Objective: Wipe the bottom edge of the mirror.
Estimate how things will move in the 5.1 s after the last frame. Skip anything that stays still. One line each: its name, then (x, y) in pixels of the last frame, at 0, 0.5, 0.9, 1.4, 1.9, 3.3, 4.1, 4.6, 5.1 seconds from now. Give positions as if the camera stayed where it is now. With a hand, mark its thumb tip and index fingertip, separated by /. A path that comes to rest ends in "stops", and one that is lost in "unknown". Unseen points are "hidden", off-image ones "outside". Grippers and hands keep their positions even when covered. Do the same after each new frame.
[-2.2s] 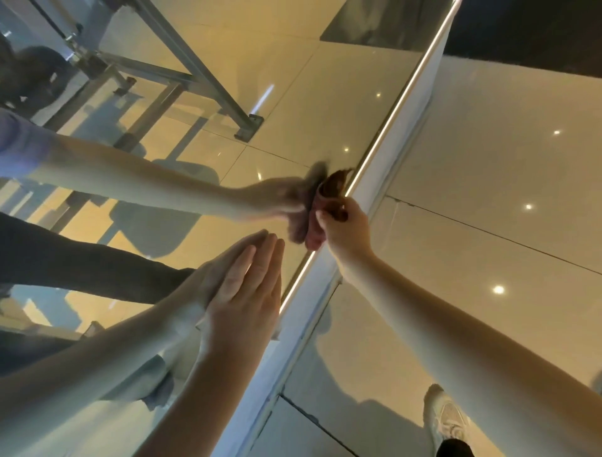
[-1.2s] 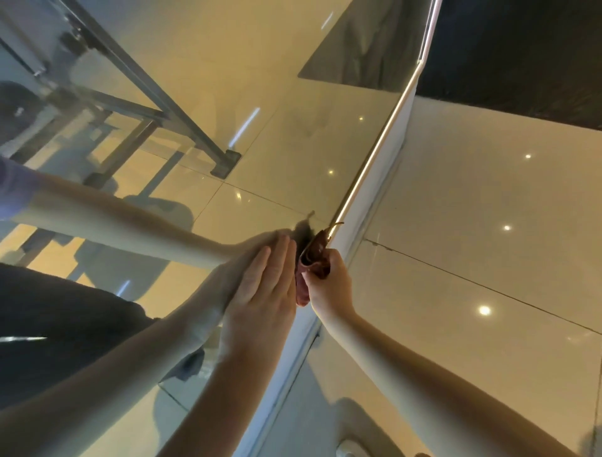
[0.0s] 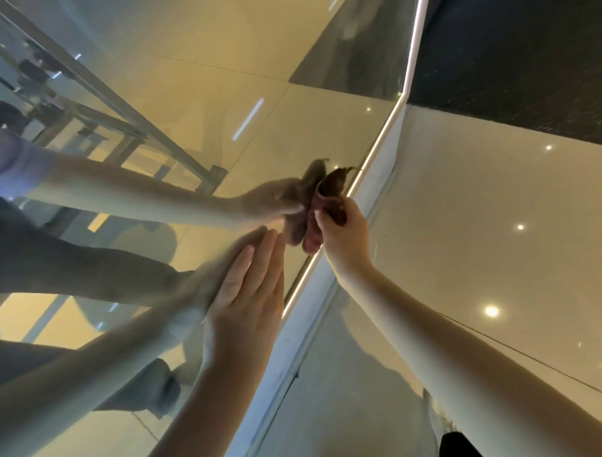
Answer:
dark red cleaning cloth: (325, 205) (339, 187) (352, 184) (366, 150) (388, 107) (355, 176) (307, 262) (293, 294) (270, 330)
left hand: (269, 277)/(266, 236) (303, 220)/(300, 184) (324, 186)/(325, 149) (345, 161)/(344, 126) (346, 144)/(341, 113) (320, 187)/(315, 157) (294, 338)/(293, 324) (286, 307)/(296, 292) (262, 335)/(270, 331)
right hand: (321, 208)/(319, 203) (337, 189)/(336, 180) (347, 182)/(346, 177) (364, 152)/(358, 144) (386, 102)/(386, 98) (352, 179)/(354, 167) (304, 263)/(302, 250) (299, 296)/(296, 300) (289, 280)/(283, 280)

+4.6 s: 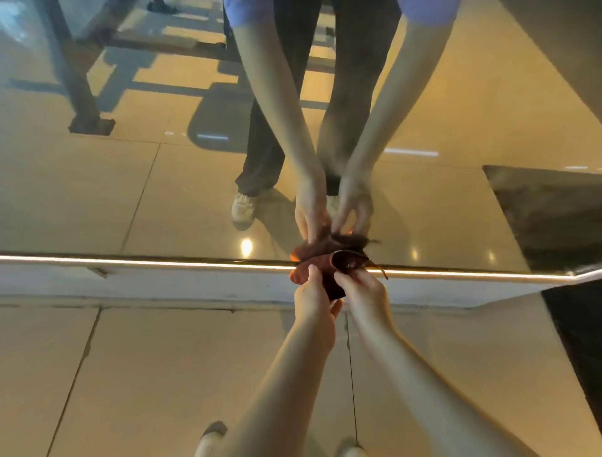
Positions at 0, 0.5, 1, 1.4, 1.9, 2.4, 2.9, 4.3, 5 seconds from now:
dark red cleaning cloth: (331, 268) (288, 265) (213, 261) (122, 256) (61, 256) (29, 254) (6, 253) outside outside
left hand: (315, 268)/(333, 270) (283, 259)/(285, 265) (199, 257)/(206, 263) (101, 254)/(114, 260) (44, 255)/(58, 256) (4, 256)/(21, 259) outside outside outside
right hand: (334, 274)/(331, 273) (347, 258)/(343, 252) (256, 239)/(261, 245) (150, 221)/(160, 236) (27, 227)/outside outside outside outside outside

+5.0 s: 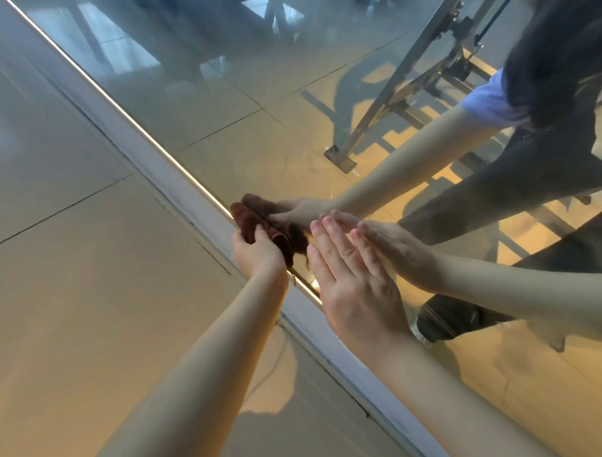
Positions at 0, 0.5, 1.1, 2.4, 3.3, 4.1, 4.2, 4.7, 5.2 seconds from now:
dark red cleaning cloth: (262, 229) (245, 223) (206, 180) (132, 103) (95, 81) (62, 46) (60, 44) (46, 27) (31, 15)
left hand: (253, 226)/(255, 227) (235, 218)/(239, 221) (196, 174)/(201, 178) (129, 102)/(130, 102) (89, 75)/(91, 78) (55, 44)/(59, 45) (52, 41)/(55, 43) (34, 23)/(45, 29) (19, 9)/(31, 17)
right hand: (329, 259)/(317, 226) (297, 226)/(286, 197) (231, 166)/(223, 138) (141, 89)/(135, 61) (103, 50)/(92, 17) (48, 2)/outside (47, 1)/outside outside outside

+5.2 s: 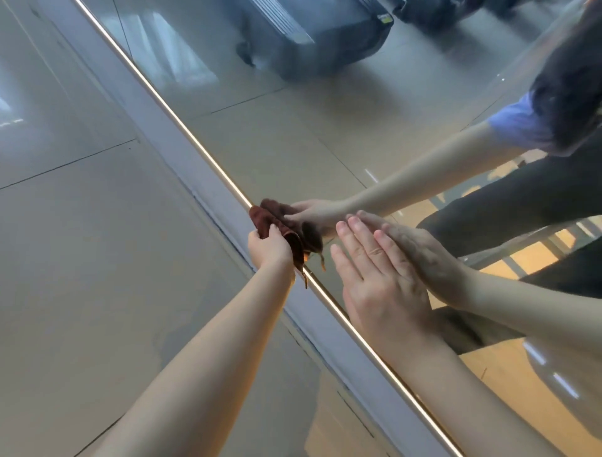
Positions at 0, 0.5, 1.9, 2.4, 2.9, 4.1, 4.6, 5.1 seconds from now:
dark red cleaning cloth: (277, 229) (260, 210) (182, 100) (168, 90) (141, 64) (99, 17) outside outside
left hand: (269, 226)/(273, 228) (251, 204)/(255, 209) (183, 112)/(181, 105) (171, 95)/(169, 91) (140, 72)/(138, 63) (95, 19)/(94, 15) (77, 2)/outside outside
right hand: (356, 261)/(344, 229) (305, 204)/(299, 182) (211, 108)/(210, 91) (180, 72)/(179, 57) (165, 60)/(164, 45) outside outside outside

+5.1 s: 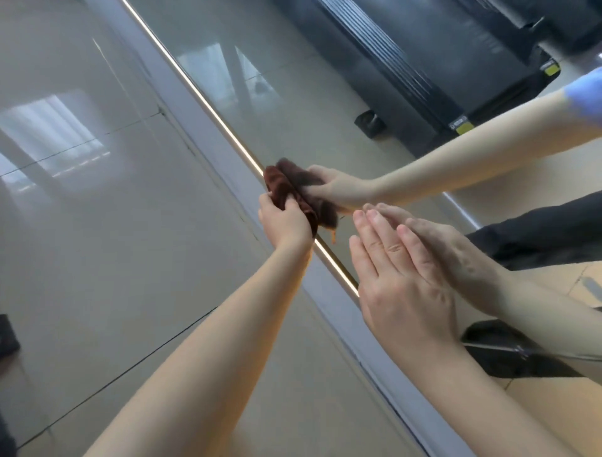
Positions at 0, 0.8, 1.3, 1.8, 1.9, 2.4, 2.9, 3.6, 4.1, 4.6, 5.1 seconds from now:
dark red cleaning cloth: (289, 194) (258, 157) (254, 140) (214, 107) (207, 99) (177, 55) (159, 40) (136, 13) outside outside outside
left hand: (284, 198)/(288, 197) (252, 161)/(255, 159) (253, 143)/(254, 140) (210, 112)/(214, 112) (203, 104)/(206, 103) (174, 60)/(176, 57) (156, 45)/(159, 40) (133, 16)/(132, 10) outside outside outside
right hand: (375, 259)/(370, 216) (315, 163)/(305, 126) (280, 130)/(276, 94) (261, 122)/(255, 86) (250, 109)/(244, 73) (194, 36)/(193, 12) outside outside outside outside outside

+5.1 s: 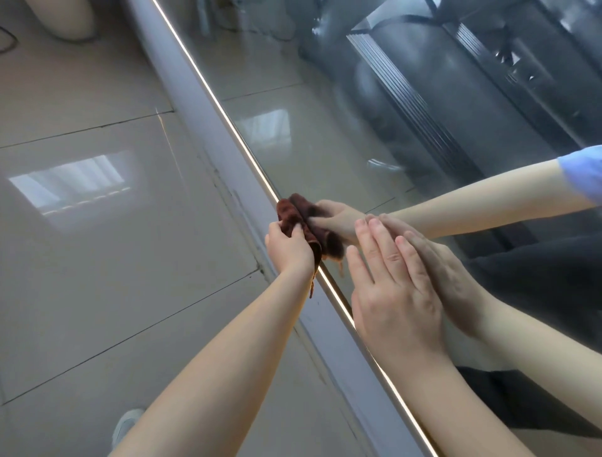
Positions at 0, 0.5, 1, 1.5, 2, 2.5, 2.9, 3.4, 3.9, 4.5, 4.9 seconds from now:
dark red cleaning cloth: (298, 225) (285, 204) (261, 163) (242, 139) (229, 95) (214, 77) (186, 41) (176, 16) (166, 17) outside outside
left hand: (291, 225)/(295, 227) (279, 200)/(279, 204) (257, 162)/(257, 163) (238, 139)/(239, 138) (228, 99)/(226, 95) (212, 80)/(209, 76) (185, 41)/(186, 39) (176, 21)/(172, 15) (167, 22)/(164, 15) outside outside
right hand: (369, 268)/(364, 232) (345, 229)/(342, 201) (311, 182)/(309, 161) (278, 146)/(278, 127) (268, 133)/(268, 111) (224, 87)/(229, 88) (224, 70)/(224, 56) (204, 32)/(208, 21) (188, 17)/(189, 3) outside outside

